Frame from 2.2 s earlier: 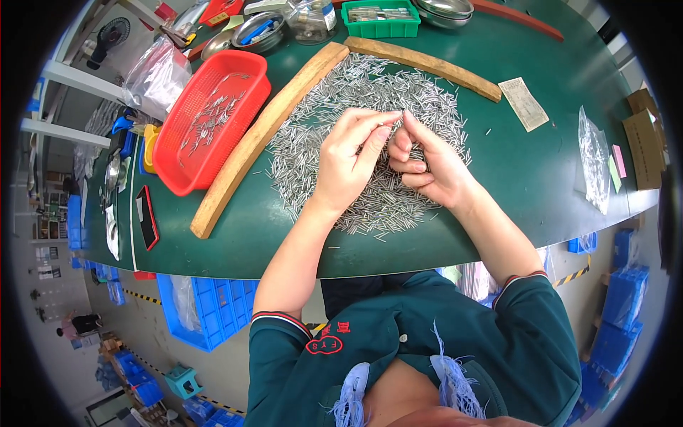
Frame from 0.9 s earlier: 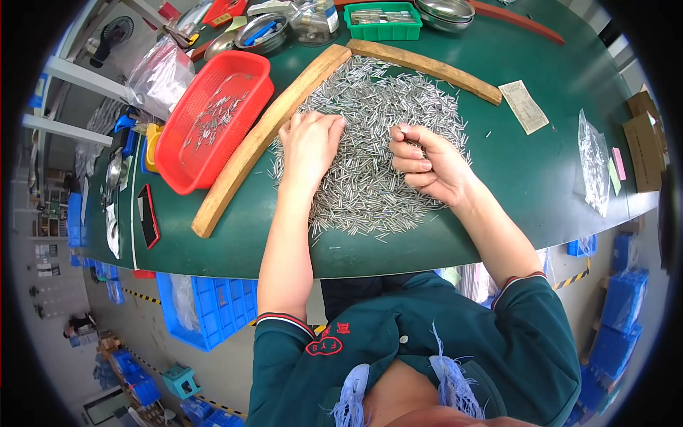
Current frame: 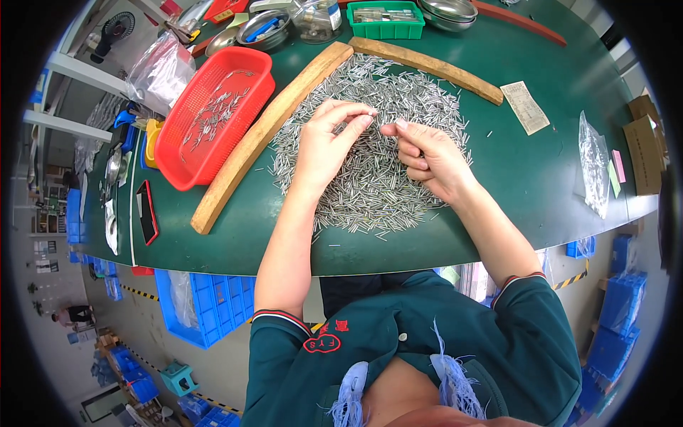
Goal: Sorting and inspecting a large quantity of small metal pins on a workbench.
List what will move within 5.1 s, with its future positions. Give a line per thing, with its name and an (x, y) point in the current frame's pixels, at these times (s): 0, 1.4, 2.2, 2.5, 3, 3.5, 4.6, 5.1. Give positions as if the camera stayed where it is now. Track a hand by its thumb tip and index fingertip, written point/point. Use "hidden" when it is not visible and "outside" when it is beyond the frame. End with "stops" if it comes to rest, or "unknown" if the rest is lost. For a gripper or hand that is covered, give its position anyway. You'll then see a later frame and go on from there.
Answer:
handful of small metal pins: (422, 155) hidden (425, 154) (424, 153) (429, 141) (428, 142) (421, 152) hidden
small metal pin: (376, 115) (392, 125) (394, 127) (396, 126) hidden hidden hidden hidden
small metal pin: hidden hidden hidden hidden hidden (371, 126) (353, 102) (392, 120)
left hand: (368, 122)/(371, 110) (383, 131)/(387, 95) (388, 134)/(389, 95) (390, 134)/(390, 97) (334, 112)/(329, 103) (370, 134)/(365, 127) (344, 106)/(350, 100) (381, 126)/(388, 114)
right hand: (401, 121)/(385, 135) (400, 125)/(393, 137) (406, 121)/(398, 135) (410, 115)/(388, 133) (426, 103)/(406, 126) (424, 106)/(401, 128) (404, 122)/(385, 137) (404, 121)/(389, 130)

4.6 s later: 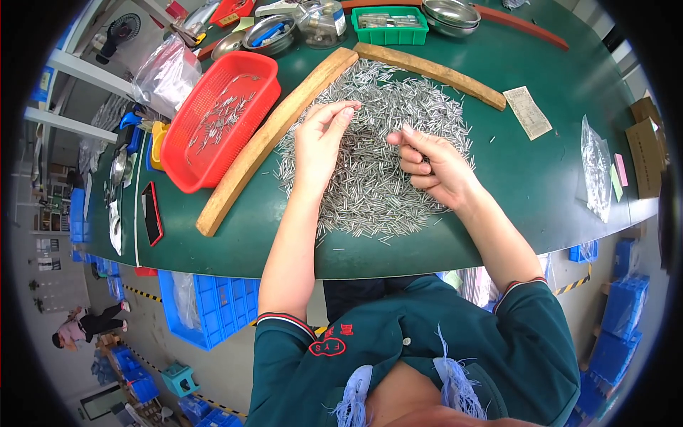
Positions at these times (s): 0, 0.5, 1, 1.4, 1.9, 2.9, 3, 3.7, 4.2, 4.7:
small metal pin: (357, 108) (396, 126) (387, 118) (398, 127) (397, 129) (402, 129) hidden hidden hidden hidden
small metal pin: hidden hidden hidden hidden hidden hidden hidden hidden (371, 118) (386, 127)
left hand: (349, 112)/(355, 106) (386, 132)/(392, 120) (381, 127)/(380, 113) (393, 134)/(395, 120) (393, 135)/(394, 119) (402, 143)/(400, 109) (380, 125)/(374, 96) (374, 130)/(368, 129) (366, 125)/(367, 115) (377, 127)/(384, 120)
right hand: (407, 128)/(389, 142) (408, 127)/(393, 135) (408, 127)/(402, 135) (408, 129)/(398, 132) (408, 134)/(396, 128) (409, 126)/(404, 139) (412, 126)/(405, 138) (419, 121)/(413, 131) (417, 119)/(411, 137) (403, 135)/(386, 139)

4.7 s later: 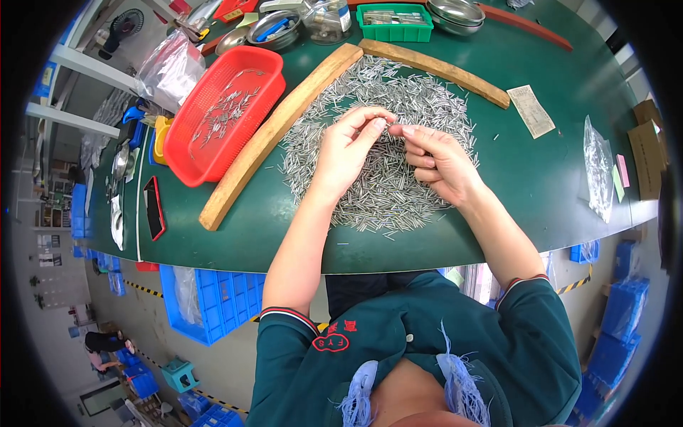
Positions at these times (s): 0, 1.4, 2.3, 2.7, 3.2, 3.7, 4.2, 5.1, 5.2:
small metal pin: (392, 123) (411, 130) (411, 137) (420, 146) hidden hidden hidden hidden hidden
left hand: (383, 123)/(390, 115) (405, 138)/(398, 131) (409, 141)/(396, 137) (421, 154)/(411, 145) (349, 100)/(341, 99) (366, 154)/(362, 136) (421, 163)/(423, 149) (344, 226)/(339, 177) (349, 224)/(346, 171)
right hand: (408, 130)/(392, 134) (417, 121)/(410, 138) (415, 123)/(412, 146) (413, 135)/(411, 148) (450, 100)/(460, 131) (468, 89)/(476, 117) (487, 83)/(486, 106) (454, 88)/(455, 111) (452, 89)/(452, 112)

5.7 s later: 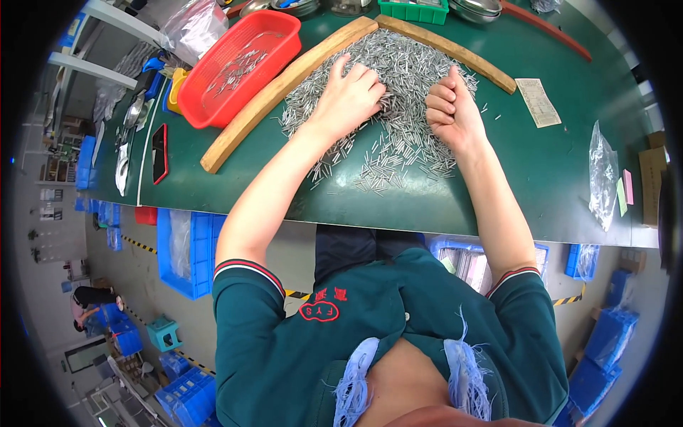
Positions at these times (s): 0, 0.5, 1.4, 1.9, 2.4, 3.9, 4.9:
small metal pin: hidden (391, 79) (401, 86) (411, 101) (406, 93) hidden hidden
left hand: (375, 109)/(382, 90) (382, 83)/(386, 75) (392, 88)/(402, 79) (404, 106)/(413, 91) (399, 103)/(405, 82) (380, 124)/(374, 105) (390, 96)/(391, 85)
right hand: (455, 67)/(452, 86) (425, 79)/(409, 91) (416, 85)/(403, 92) (418, 87)/(405, 101) (412, 89)/(403, 103) (425, 85)/(418, 89) (404, 93)/(400, 103)

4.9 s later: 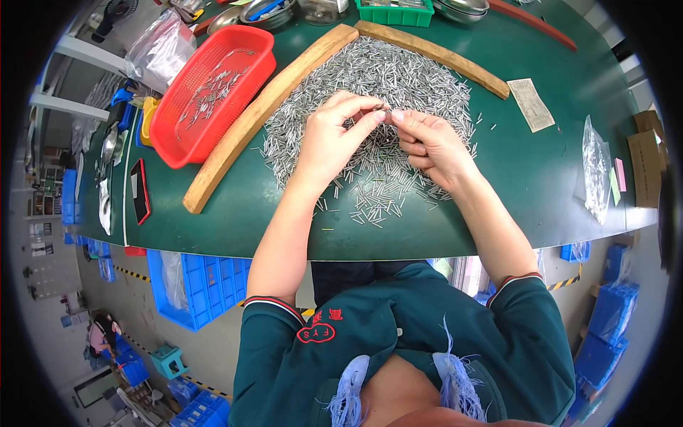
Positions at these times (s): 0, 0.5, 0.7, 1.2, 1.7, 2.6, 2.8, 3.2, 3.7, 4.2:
handful of small metal pins: hidden hidden hidden (421, 139) (420, 142) (414, 143) (434, 127) (436, 127) (421, 137) hidden
left hand: (381, 117)/(381, 104) (382, 115)/(387, 103) (379, 110)/(388, 97) (387, 115)/(395, 96) (394, 120)/(402, 102) (402, 137)/(412, 108) (355, 106)/(352, 101) (376, 150)/(368, 133) (374, 113)/(376, 103) (380, 118)/(391, 100)
right hand: (396, 113)/(391, 123) (401, 111)/(388, 114) (402, 110)/(387, 112) (403, 110)/(394, 114) (401, 113)/(401, 119) (401, 112)/(392, 127) (425, 93)/(413, 107) (431, 90)/(409, 95) (403, 108)/(385, 113) (398, 112)/(390, 118)

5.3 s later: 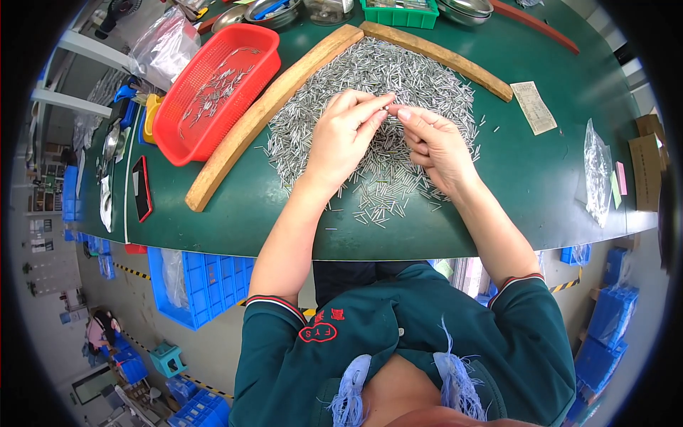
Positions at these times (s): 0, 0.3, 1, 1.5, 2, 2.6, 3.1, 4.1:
handful of small metal pins: hidden (415, 148) (435, 132) (422, 141) (425, 142) (423, 144) (421, 146) (442, 125)
small metal pin: hidden hidden hidden (383, 106) (381, 104) (397, 113) (396, 118) hidden
left hand: (381, 116)/(390, 96) (402, 132)/(408, 112) (376, 147)/(371, 137) (375, 107)/(382, 102) (371, 110)/(377, 104) (391, 114)/(398, 104) (388, 118)/(395, 109) (372, 152)/(367, 142)
right hand: (404, 113)/(390, 113) (408, 109)/(392, 126) (429, 94)/(410, 107) (404, 111)/(389, 122) (402, 114)/(391, 119) (404, 114)/(401, 121) (403, 118)/(396, 123) (444, 89)/(435, 108)

